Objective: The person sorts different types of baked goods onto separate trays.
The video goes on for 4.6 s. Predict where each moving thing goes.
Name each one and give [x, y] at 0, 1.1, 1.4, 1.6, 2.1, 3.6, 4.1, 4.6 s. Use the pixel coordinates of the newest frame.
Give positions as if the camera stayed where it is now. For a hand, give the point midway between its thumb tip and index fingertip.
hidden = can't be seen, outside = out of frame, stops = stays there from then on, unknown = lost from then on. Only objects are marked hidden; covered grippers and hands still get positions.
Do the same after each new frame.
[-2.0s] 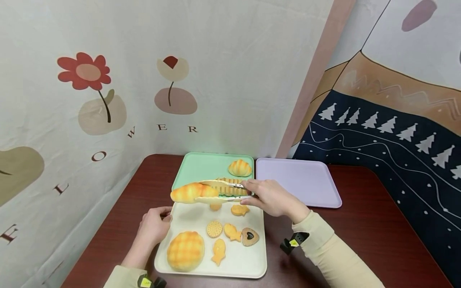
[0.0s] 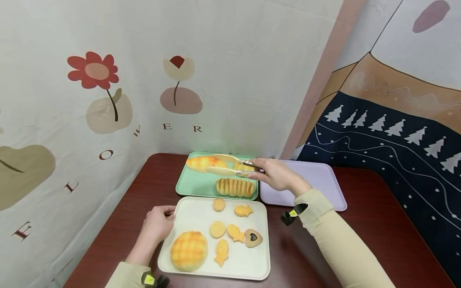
right hand: [243, 175] [236, 165] [235, 165] [233, 164] [232, 164] [234, 165] [238, 165] [246, 164]

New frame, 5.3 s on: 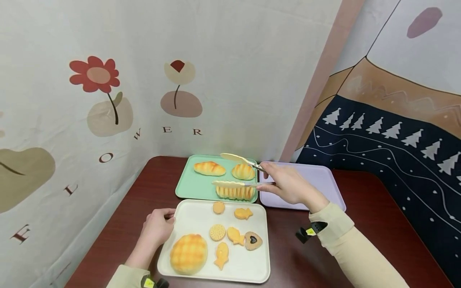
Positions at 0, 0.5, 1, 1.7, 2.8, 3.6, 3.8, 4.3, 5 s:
metal tongs with cream tips: [246, 174] [244, 191] [245, 208] [235, 232] [223, 247] [220, 248] [221, 248] [224, 238] [226, 218]
round crosshatched bun: [189, 254] [189, 254] [189, 254] [189, 254] [189, 254] [189, 252] [189, 252] [190, 241] [191, 220]
right hand: [253, 182] [253, 199] [253, 213] [242, 238] [229, 253] [228, 253] [229, 253] [233, 244] [235, 223]

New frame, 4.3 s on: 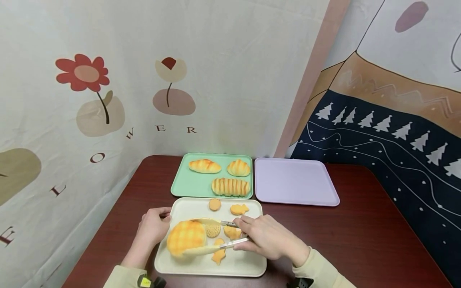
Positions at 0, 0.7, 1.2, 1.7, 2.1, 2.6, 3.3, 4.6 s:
metal tongs with cream tips: [220, 235] [222, 216] [223, 199] [225, 187] [224, 180] [221, 178] [217, 176] [213, 177]
round crosshatched bun: [187, 239] [187, 218] [189, 199] [191, 185] [193, 178] [192, 176] [192, 175] [190, 179]
right hand: [229, 240] [230, 220] [231, 204] [232, 193] [233, 190] [229, 187] [221, 180] [215, 181]

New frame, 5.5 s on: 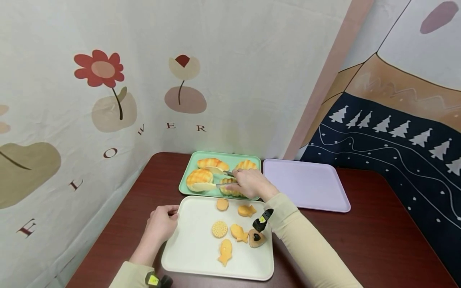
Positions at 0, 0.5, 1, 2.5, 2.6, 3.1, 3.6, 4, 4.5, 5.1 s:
metal tongs with cream tips: [220, 178] [220, 180] [222, 177] [245, 194] [248, 196] [259, 202] [264, 209] [267, 213] stops
right hand: [224, 185] [224, 186] [224, 180] [248, 200] [252, 203] [263, 212] [268, 216] [271, 218] stops

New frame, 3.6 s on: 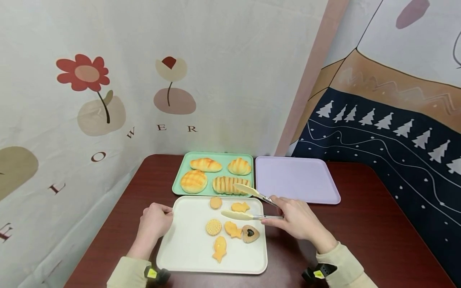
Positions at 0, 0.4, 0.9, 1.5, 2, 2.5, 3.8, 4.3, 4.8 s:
metal tongs with cream tips: [256, 206] [259, 209] [261, 211] [261, 212] [261, 212] [261, 212] [261, 213] [264, 207] [272, 200]
fish-shaped cookie: [240, 207] [240, 207] [240, 207] [240, 207] [240, 207] [240, 207] [239, 208] [242, 201] [249, 193]
right hand: [259, 212] [263, 215] [263, 216] [264, 217] [264, 217] [263, 217] [264, 218] [269, 211] [276, 206]

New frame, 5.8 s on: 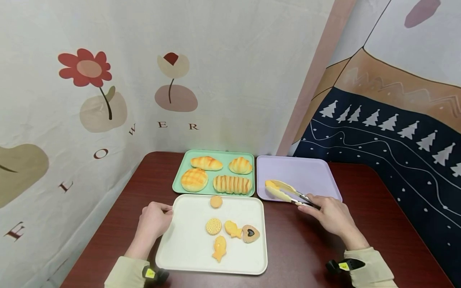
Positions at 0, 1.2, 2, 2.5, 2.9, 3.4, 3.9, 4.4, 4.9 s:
metal tongs with cream tips: [292, 195] [291, 197] [269, 213] [268, 228] [271, 236] [272, 237] [272, 236] [274, 227] [282, 214]
heart cookie with dark center: [250, 234] [250, 234] [250, 234] [250, 234] [250, 234] [251, 232] [250, 231] [252, 221] [258, 208]
right hand: [296, 201] [295, 203] [272, 220] [274, 233] [278, 241] [278, 244] [278, 244] [281, 233] [288, 220]

